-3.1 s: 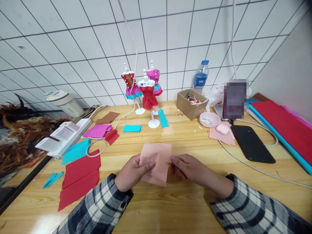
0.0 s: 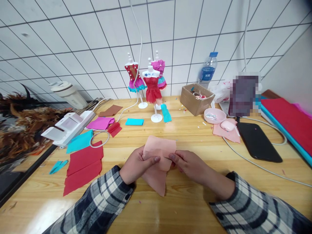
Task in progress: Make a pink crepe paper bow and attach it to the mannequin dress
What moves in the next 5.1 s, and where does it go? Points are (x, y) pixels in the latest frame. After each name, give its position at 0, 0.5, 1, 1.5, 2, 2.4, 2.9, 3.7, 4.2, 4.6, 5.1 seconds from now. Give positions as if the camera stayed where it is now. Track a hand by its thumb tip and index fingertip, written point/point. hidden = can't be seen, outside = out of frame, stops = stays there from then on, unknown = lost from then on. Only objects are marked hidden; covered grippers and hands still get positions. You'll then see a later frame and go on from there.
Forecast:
left hand: (162, 159)/(162, 152) (160, 156)/(160, 149) (160, 158)/(160, 151) (161, 159)/(161, 151) (159, 157)/(162, 151) (158, 158)/(161, 152) (160, 161)/(161, 152) (161, 160)/(160, 153) (161, 159)/(160, 149) (159, 156)/(157, 139) (157, 154)/(154, 137)
right hand: (169, 154)/(174, 167) (171, 157)/(169, 168) (169, 155)/(167, 167) (168, 157)/(169, 168) (170, 157)/(173, 168) (170, 158)/(173, 170) (170, 158)/(174, 170) (168, 159)/(171, 170) (168, 158)/(171, 169) stops

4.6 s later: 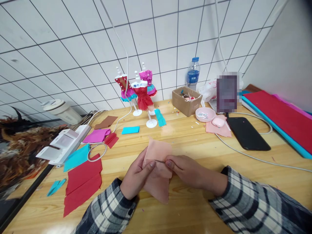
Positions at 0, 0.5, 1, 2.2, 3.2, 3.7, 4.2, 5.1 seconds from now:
pink crepe paper sheet: (158, 172) (157, 172) (157, 172) (157, 178) (158, 179) (160, 182) stops
left hand: (156, 161)/(153, 144) (154, 160)/(150, 143) (155, 161)/(151, 143) (156, 164)/(154, 144) (154, 162)/(152, 146) (155, 164)/(152, 145) (154, 161)/(152, 145) (154, 166)/(156, 153)
right hand: (165, 162)/(170, 173) (165, 160)/(168, 173) (165, 159)/(174, 172) (164, 161)/(168, 175) (163, 161)/(167, 173) (164, 163)/(165, 173) (165, 162)/(168, 172) (164, 163)/(164, 172)

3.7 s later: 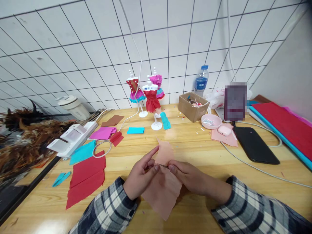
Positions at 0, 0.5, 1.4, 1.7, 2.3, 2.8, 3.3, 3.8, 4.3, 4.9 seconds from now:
pink crepe paper sheet: (162, 185) (162, 182) (162, 184) (163, 188) (164, 191) (166, 192) (165, 193) (167, 186) (164, 187) (123, 149)
pink crepe paper bow piece: hidden hidden hidden hidden hidden hidden hidden hidden (167, 163) (180, 165)
black thread snips: (167, 167) (167, 165) (167, 167) (167, 169) (167, 170) (167, 170) (165, 173) (176, 171) (181, 163) (187, 154)
left hand: (159, 165)/(156, 147) (158, 163)/(157, 147) (157, 168)/(160, 155) (160, 170)/(163, 162) (163, 173)/(165, 168) (163, 174)/(165, 172) (165, 177)/(167, 175) (161, 173)/(162, 172) (160, 169)/(161, 166) (115, 141)/(115, 137)
right hand: (168, 165)/(168, 176) (169, 165)/(171, 175) (168, 165)/(167, 175) (169, 165)/(172, 179) (168, 166)/(173, 180) (168, 168)/(174, 182) (168, 171)/(173, 185) (173, 164)/(169, 180) (173, 169)/(176, 171) (180, 159)/(185, 165)

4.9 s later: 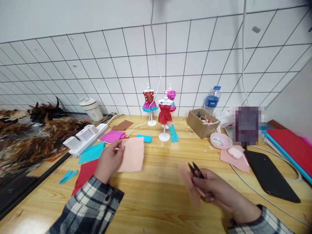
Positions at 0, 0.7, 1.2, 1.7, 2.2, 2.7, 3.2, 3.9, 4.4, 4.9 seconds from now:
pink crepe paper sheet: (131, 155) (120, 153) stops
pink crepe paper bow piece: (189, 183) (179, 188) (167, 177) (169, 177) (168, 170) (165, 165) (167, 167) stops
black thread snips: (197, 172) (190, 174) (208, 151) (253, 174) (197, 151) (199, 158) stops
left hand: (126, 146)/(125, 142) (177, 194)/(174, 182) (160, 171)/(155, 176) (165, 192)/(166, 188) (165, 185)/(167, 185) (165, 184)/(165, 185) (166, 186)/(165, 188) (165, 183)/(164, 187) (167, 184)/(167, 186) (167, 184)/(166, 185)
right hand: (190, 176)/(194, 183) (182, 179)/(182, 186) (204, 155)/(201, 146) (235, 165)/(243, 145) (202, 157)/(198, 146) (172, 187)/(170, 184) (174, 187)/(173, 186) (175, 183)/(174, 187) stops

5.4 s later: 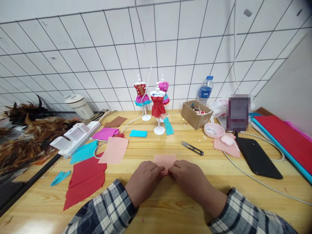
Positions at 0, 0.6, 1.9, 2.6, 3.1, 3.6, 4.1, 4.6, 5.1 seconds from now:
pink crepe paper bow piece: (165, 164) (165, 166) (167, 171) (164, 175) (165, 174) (168, 171) (170, 175) (178, 213) (181, 214)
left hand: (163, 175)/(164, 176) (165, 174)/(165, 176) (164, 172)/(163, 174) (165, 178)/(169, 165) (164, 173)/(164, 177) (161, 172)/(163, 175) (163, 173)/(165, 176) (171, 202)/(177, 206) (175, 201)/(181, 204)
right hand: (174, 172)/(172, 176) (174, 173)/(173, 176) (173, 171)/(173, 176) (171, 174)/(173, 177) (170, 174)/(173, 178) (173, 172)/(171, 164) (175, 165)/(175, 169) (167, 193)/(166, 187) (167, 183)/(166, 185)

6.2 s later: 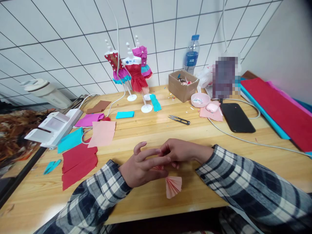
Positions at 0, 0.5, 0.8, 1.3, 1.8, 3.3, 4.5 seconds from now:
pink crepe paper bow piece: (168, 179) (158, 146) (153, 148) (157, 147) (159, 150) (139, 134) (124, 128)
left hand: (164, 171)/(170, 172) (151, 147)/(155, 149) (150, 148)/(154, 151) (151, 148)/(156, 150) (147, 149)/(156, 151) (138, 136)/(143, 136) (120, 129)/(124, 124)
right hand: (162, 164)/(160, 167) (156, 153)/(154, 142) (157, 148)/(154, 149) (160, 149)/(157, 150) (162, 151)/(159, 152) (143, 138)/(139, 132) (159, 111)/(160, 110)

